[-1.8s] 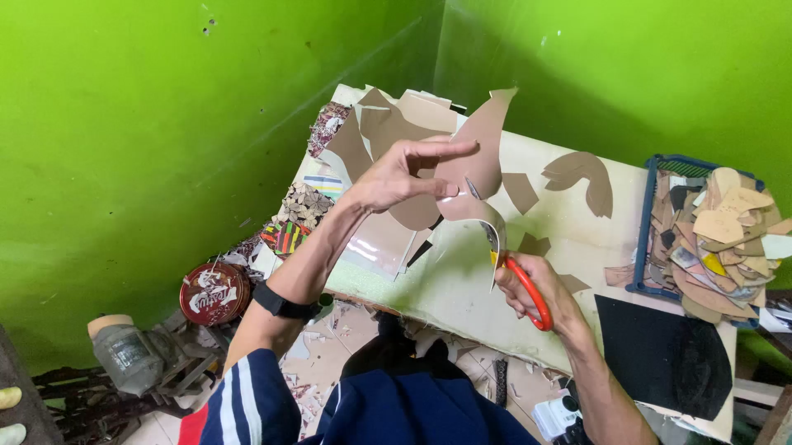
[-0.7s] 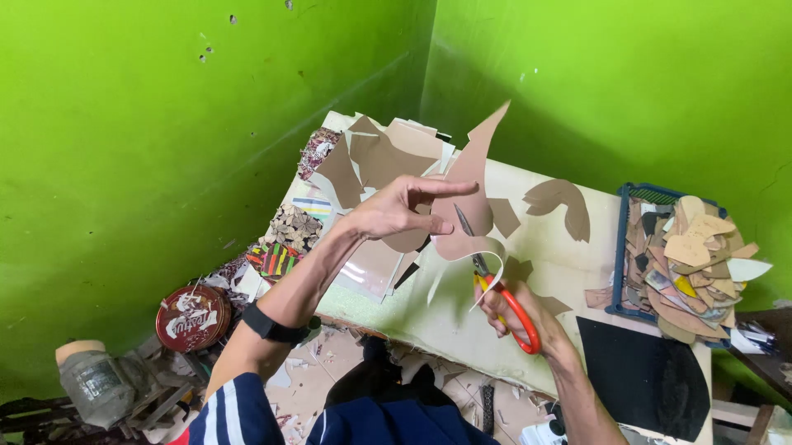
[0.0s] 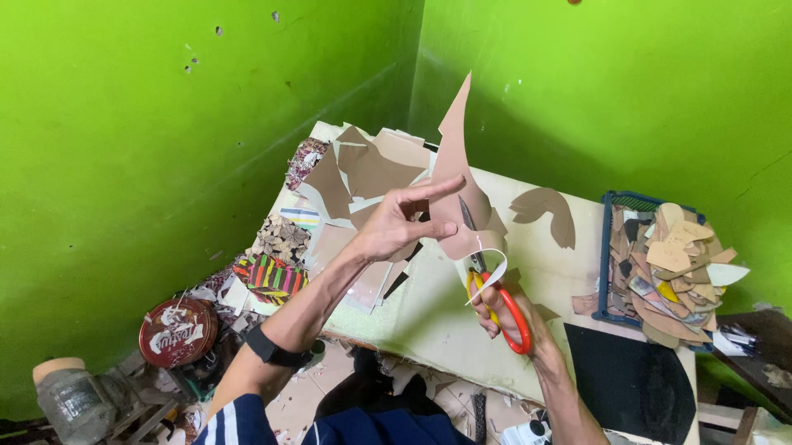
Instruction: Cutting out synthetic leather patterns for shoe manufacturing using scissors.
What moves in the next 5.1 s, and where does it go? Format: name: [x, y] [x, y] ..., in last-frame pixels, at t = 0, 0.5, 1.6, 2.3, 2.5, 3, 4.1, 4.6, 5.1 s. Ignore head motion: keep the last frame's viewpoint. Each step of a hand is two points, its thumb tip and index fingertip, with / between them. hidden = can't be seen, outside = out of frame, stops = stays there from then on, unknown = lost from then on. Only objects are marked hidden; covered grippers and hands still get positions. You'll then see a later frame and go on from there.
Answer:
scissors with orange and yellow handles: [483, 271] [484, 268] [483, 264] [482, 267] [480, 266] [484, 270] [481, 316] [460, 272] [468, 262]
curved tan synthetic leather piece: [459, 205] [455, 209] [459, 220] [457, 223] [458, 225] [458, 226] [412, 205] [433, 223] [445, 227]
left hand: [451, 231]/[462, 182] [459, 228]/[455, 176] [458, 223]/[455, 181] [456, 219]/[448, 174] [457, 218]/[448, 175] [454, 218]/[448, 172] [416, 178]/[412, 152] [435, 211]/[431, 179] [450, 230]/[450, 195]
right hand: [488, 291]/[477, 301] [475, 289]/[474, 293] [474, 281]/[483, 301] [465, 274]/[470, 281] [462, 272]/[470, 281] [467, 273]/[470, 280] [482, 327]/[467, 340] [458, 287]/[449, 301] [459, 275]/[453, 279]

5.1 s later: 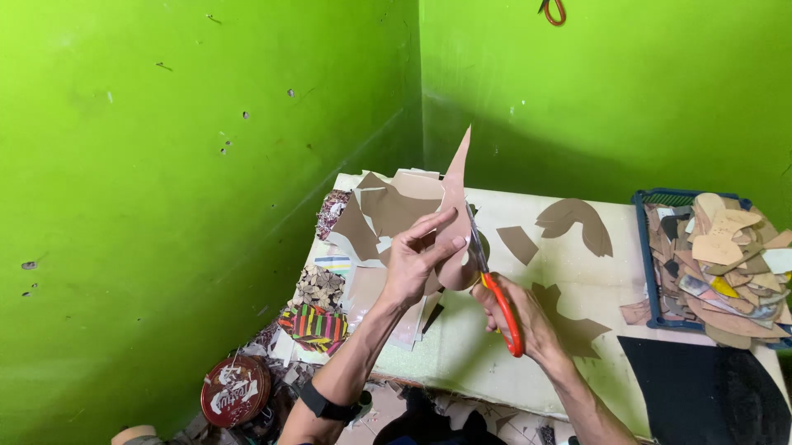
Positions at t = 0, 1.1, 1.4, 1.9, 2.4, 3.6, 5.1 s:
scissors with orange and yellow handles: [486, 274] [488, 273] [489, 276] [490, 278] [493, 283] [513, 277] [506, 277]
curved tan synthetic leather piece: [455, 245] [459, 245] [456, 247] [458, 250] [458, 254] [454, 291] [478, 270]
left hand: [460, 247]/[455, 213] [461, 250]/[457, 215] [460, 252]/[455, 211] [454, 253]/[453, 213] [456, 259]/[458, 214] [446, 254]/[443, 192] [474, 258]/[484, 224]
right hand: [477, 290]/[476, 293] [476, 286]/[483, 298] [476, 288]/[483, 300] [479, 293]/[485, 306] [483, 296]/[491, 313] [494, 283]/[497, 291] [488, 297]/[499, 290]

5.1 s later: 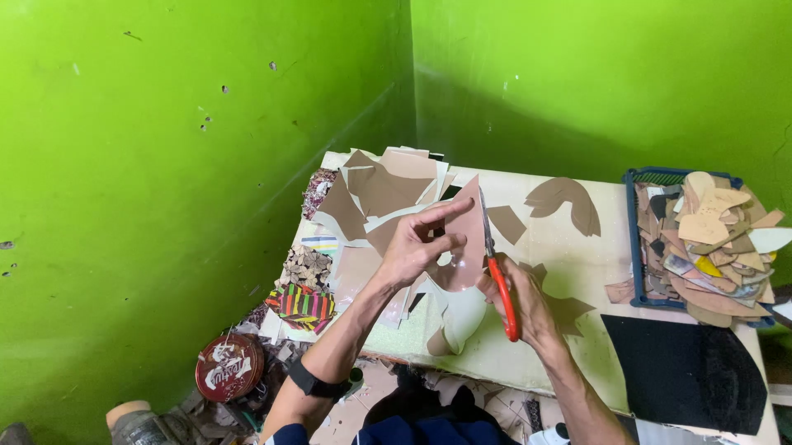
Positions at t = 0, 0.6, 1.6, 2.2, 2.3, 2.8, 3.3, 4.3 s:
scissors with orange and yellow handles: [493, 258] [478, 260] [358, 351] [353, 387] [356, 387] [367, 382] [385, 347] [366, 366]
curved tan synthetic leather piece: [463, 251] [442, 257] [308, 344] [297, 407] [300, 409] [306, 393] [340, 357] [329, 381]
left hand: [459, 239]/[468, 204] [435, 246]/[445, 211] [304, 337]/[280, 310] [299, 395]/[271, 356] [302, 400]/[276, 359] [311, 391]/[277, 342] [354, 368]/[320, 313] [341, 396]/[294, 340]
right hand: [474, 278]/[486, 272] [460, 282]/[482, 291] [353, 377]/[367, 369] [341, 420]/[372, 397] [344, 420]/[374, 399] [356, 417]/[388, 406] [374, 380]/[399, 365] [354, 418]/[370, 391]

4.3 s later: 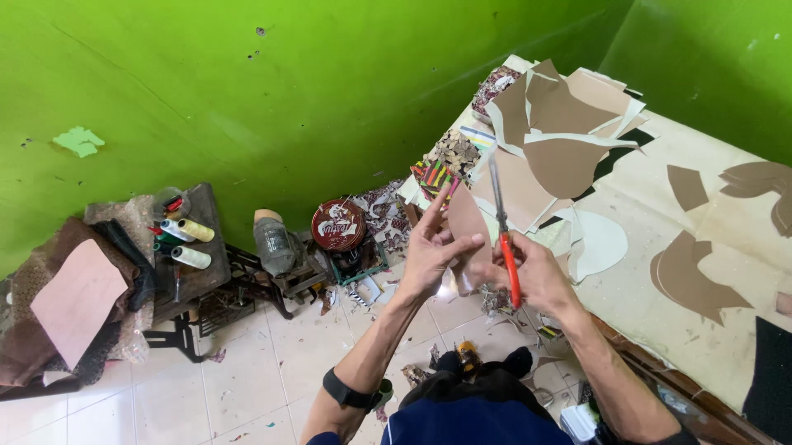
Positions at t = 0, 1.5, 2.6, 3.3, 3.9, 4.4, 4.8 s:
scissors with orange and yellow handles: [505, 232] [556, 252] [605, 280] [665, 261] [784, 220] outside outside
curved tan synthetic leather piece: [467, 229] [479, 312] [566, 296] [617, 279] [694, 230] [695, 179] [730, 149]
left hand: [477, 242]/[448, 184] [485, 296]/[482, 241] [563, 294]/[562, 247] [624, 255]/[611, 218] [638, 221]/[632, 247] [659, 184]/[674, 190] [717, 138]/[732, 158]
right hand: [478, 266]/[493, 259] [511, 280]/[529, 271] [582, 301]/[587, 284] [644, 271]/[652, 270] [731, 224]/[744, 228] [770, 200]/[771, 207] [789, 182]/outside

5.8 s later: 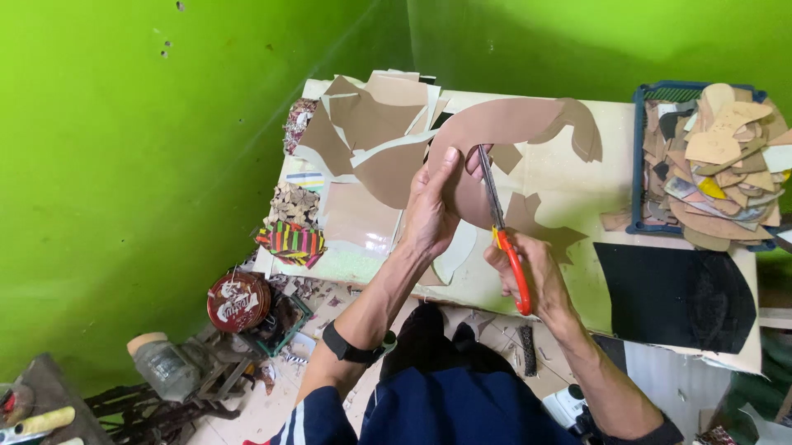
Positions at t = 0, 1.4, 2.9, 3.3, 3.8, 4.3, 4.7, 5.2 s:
scissors with orange and yellow handles: [499, 231] [421, 256] [440, 249] [444, 248] [447, 251] [450, 253] [450, 256] [459, 254]
curved tan synthetic leather piece: [463, 132] [355, 169] [374, 159] [375, 158] [382, 169] [379, 172] [380, 177] [384, 180]
left hand: [450, 151]/[471, 137] [341, 189]/[369, 177] [356, 172]/[388, 165] [357, 171]/[389, 169] [363, 177]/[395, 176] [355, 184]/[389, 175] [357, 186]/[390, 185] [361, 188]/[393, 185]
right hand: [486, 253]/[492, 258] [399, 278]/[431, 288] [421, 271]/[450, 281] [426, 269]/[456, 277] [430, 279]/[457, 282] [433, 281]/[463, 284] [434, 286]/[450, 276] [443, 294]/[471, 282]

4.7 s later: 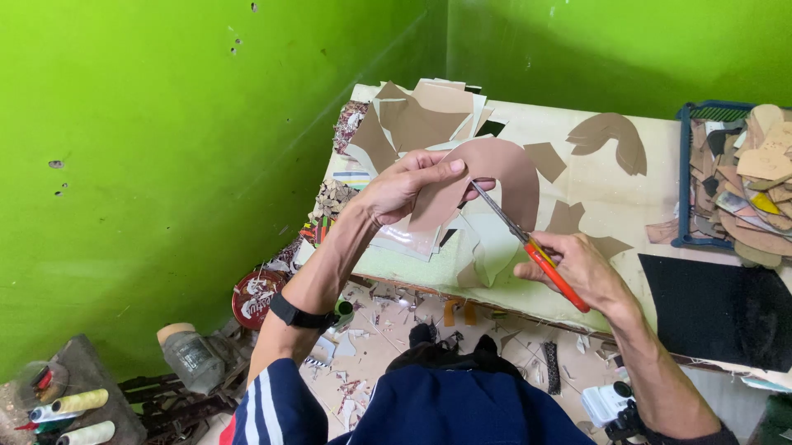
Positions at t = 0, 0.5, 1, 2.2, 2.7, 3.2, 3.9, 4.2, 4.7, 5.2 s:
scissors with orange and yellow handles: [527, 242] [531, 243] [520, 232] [521, 228] [536, 226] [594, 245] [659, 212] [641, 181] [622, 154] [593, 230]
curved tan synthetic leather piece: [478, 157] [479, 161] [473, 134] [479, 135] [494, 135] [527, 156] [609, 191] [602, 163] [585, 119] [606, 130]
left hand: [458, 163]/[482, 167] [459, 167]/[482, 168] [452, 158]/[476, 144] [457, 160]/[477, 149] [472, 157]/[492, 148] [511, 170]/[519, 159] [579, 203]/[578, 190] [555, 171]/[564, 157] [544, 150]/[547, 130] [484, 244]/[499, 218]
right hand: [513, 270]/[522, 264] [517, 280]/[541, 272] [502, 250]/[521, 261] [505, 247]/[524, 264] [515, 246]/[541, 257] [579, 265]/[594, 270] [629, 225]/[645, 227] [629, 190]/[634, 195] [611, 163]/[627, 163] [583, 239]/[597, 239]

